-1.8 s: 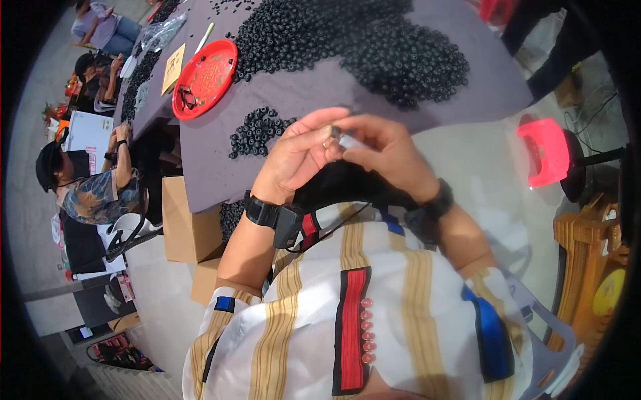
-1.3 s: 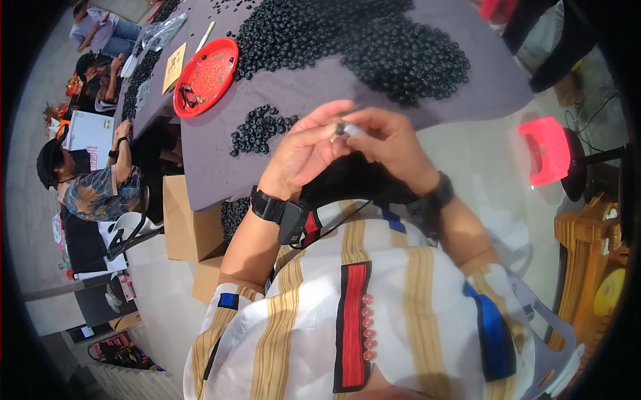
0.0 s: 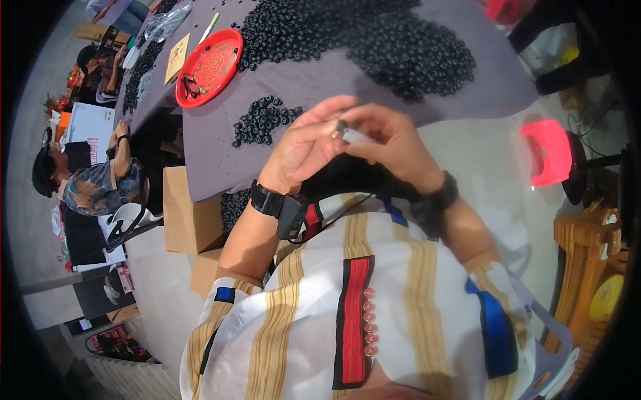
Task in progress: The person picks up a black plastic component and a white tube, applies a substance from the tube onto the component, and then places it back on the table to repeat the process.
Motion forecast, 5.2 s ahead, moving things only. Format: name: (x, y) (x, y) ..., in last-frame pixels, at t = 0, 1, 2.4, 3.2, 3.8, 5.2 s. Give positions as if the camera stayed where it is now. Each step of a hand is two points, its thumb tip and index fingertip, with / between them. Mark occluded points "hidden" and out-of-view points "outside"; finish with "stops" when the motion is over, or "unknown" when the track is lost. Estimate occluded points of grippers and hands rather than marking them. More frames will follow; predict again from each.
white tube-shaped tool: (354, 136) (354, 142) (355, 139) (399, 111) (391, 109) (362, 128)
left hand: (332, 121)/(351, 99) (328, 122)/(348, 99) (331, 127)/(353, 106) (325, 116)/(330, 105) (342, 58)/(342, 50) (341, 115)/(351, 95)
right hand: (350, 145)/(344, 123) (350, 147)/(344, 125) (353, 151)/(346, 129) (385, 103)/(382, 89) (382, 104)/(378, 90) (361, 141)/(350, 112)

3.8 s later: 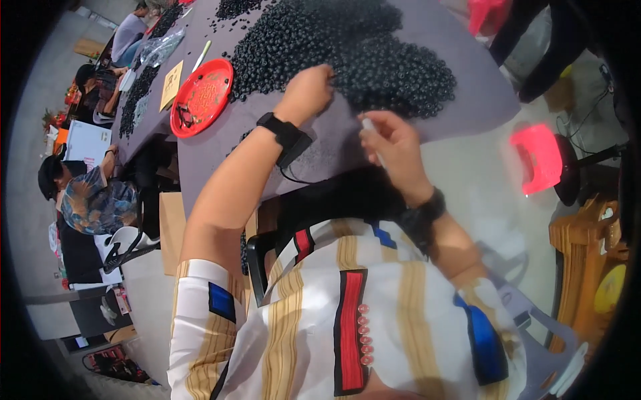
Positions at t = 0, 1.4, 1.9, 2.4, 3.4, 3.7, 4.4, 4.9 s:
white tube-shaped tool: (374, 138) (345, 159) (346, 159) (346, 167) (386, 146) (381, 145) (366, 131) (344, 157)
small black plastic ring: hidden hidden hidden hidden hidden hidden (342, 97) (331, 143)
left hand: (328, 88)/(328, 79) (324, 147)/(334, 127) (325, 149)/(341, 127) (325, 153)/(340, 132) (305, 139)/(302, 136) (331, 93)/(329, 94) (332, 97)/(333, 93) (321, 140)/(330, 131)
right hand: (365, 134)/(361, 120) (345, 171)/(333, 144) (347, 170)/(335, 147) (346, 179)/(334, 154) (377, 124)/(372, 110) (371, 127)/(366, 114) (359, 138)/(357, 121) (339, 167)/(336, 138)

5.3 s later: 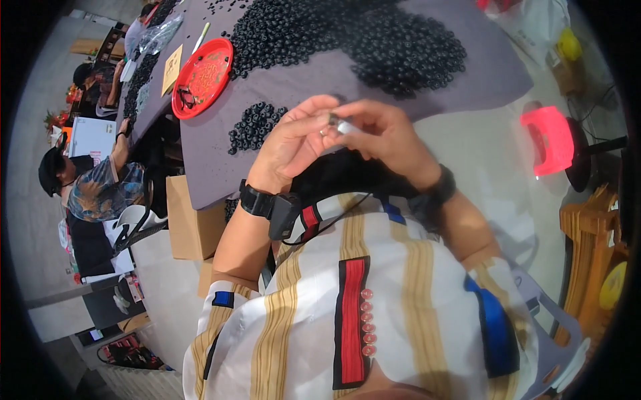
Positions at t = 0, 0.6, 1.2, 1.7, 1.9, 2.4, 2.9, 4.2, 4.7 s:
right hand: (344, 135)/(335, 114) (340, 140)/(333, 117) (342, 142)/(335, 121) (342, 144)/(336, 125) (342, 142)/(336, 125) (341, 147)/(335, 127) (342, 137)/(337, 124) (345, 152)/(334, 129) (343, 138)/(336, 125)

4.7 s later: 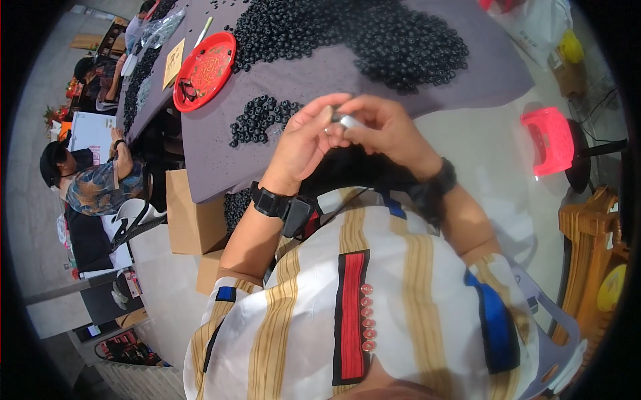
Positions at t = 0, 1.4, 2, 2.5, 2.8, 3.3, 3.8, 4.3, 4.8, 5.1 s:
white tube-shaped tool: (351, 123) (350, 122) (347, 120) (348, 120) (347, 124) (349, 120) (349, 119) (347, 122) (390, 117) (399, 111)
small black plastic ring: (334, 110) (335, 112) (332, 110) (332, 110) (333, 110) (334, 112) (334, 114) (333, 112) (268, 108) hidden
left hand: (326, 108)/(345, 97) (326, 114)/(334, 105) (325, 112)/(331, 103) (324, 112)/(327, 107) (325, 113)/(327, 106) (325, 113)/(327, 106) (326, 114)/(327, 108) (324, 115)/(323, 110) (266, 110)/(259, 107) (297, 95)/(295, 83)
right hand: (346, 130)/(339, 117) (348, 129)/(343, 112) (347, 127)/(339, 108) (347, 131)/(337, 109) (346, 135)/(337, 112) (347, 132)/(338, 110) (345, 128)/(339, 113) (343, 132)/(338, 114) (375, 91)/(370, 83) (388, 81)/(383, 73)

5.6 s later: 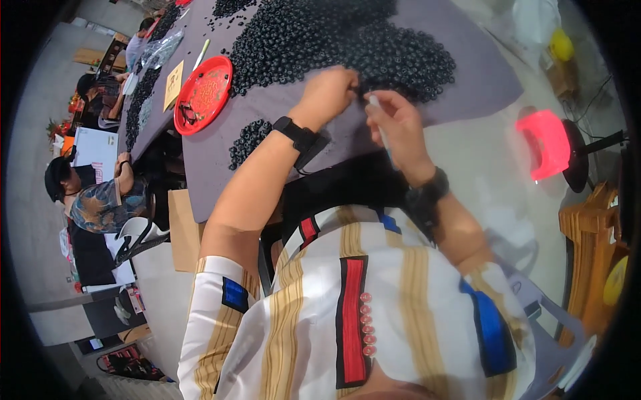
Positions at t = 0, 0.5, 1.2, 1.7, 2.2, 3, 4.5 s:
white tube-shaped tool: (382, 125) (365, 120) (338, 144) (338, 143) (338, 143) (339, 144) (351, 124)
left hand: (350, 92)/(352, 82) (322, 106)/(326, 100) (312, 126)/(323, 115) (316, 131)/(326, 120) (318, 128)/(329, 114) (318, 131)/(328, 117) (346, 82)/(344, 77)
right hand: (370, 108)/(366, 98) (358, 119)/(355, 111) (336, 154)/(327, 124) (336, 152)/(327, 132) (335, 150)/(327, 128) (336, 152)/(327, 133) (347, 132)/(344, 120)

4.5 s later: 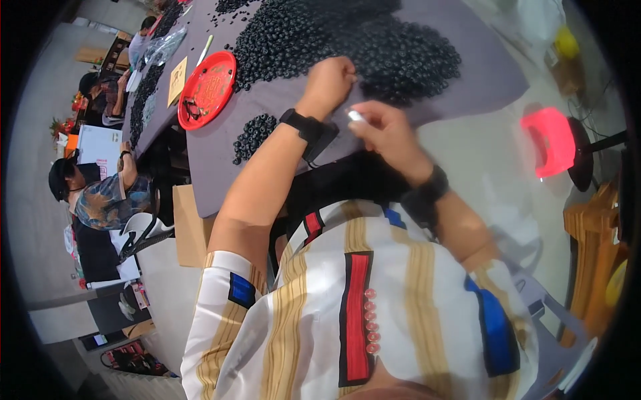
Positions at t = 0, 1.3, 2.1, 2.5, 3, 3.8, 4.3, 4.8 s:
white tube-shaped tool: (357, 117) (342, 138) (347, 131) (344, 135) stops
left hand: (352, 76)/(349, 70) (319, 124)/(324, 118) (325, 122)/(328, 125) (322, 118)/(322, 122) (321, 122)/(323, 127) stops
right hand: (352, 125)/(349, 113) (340, 147)/(334, 122) (346, 140)/(339, 118) (342, 144)/(335, 119) (342, 147)/(334, 123) (342, 150)/(335, 127) stops

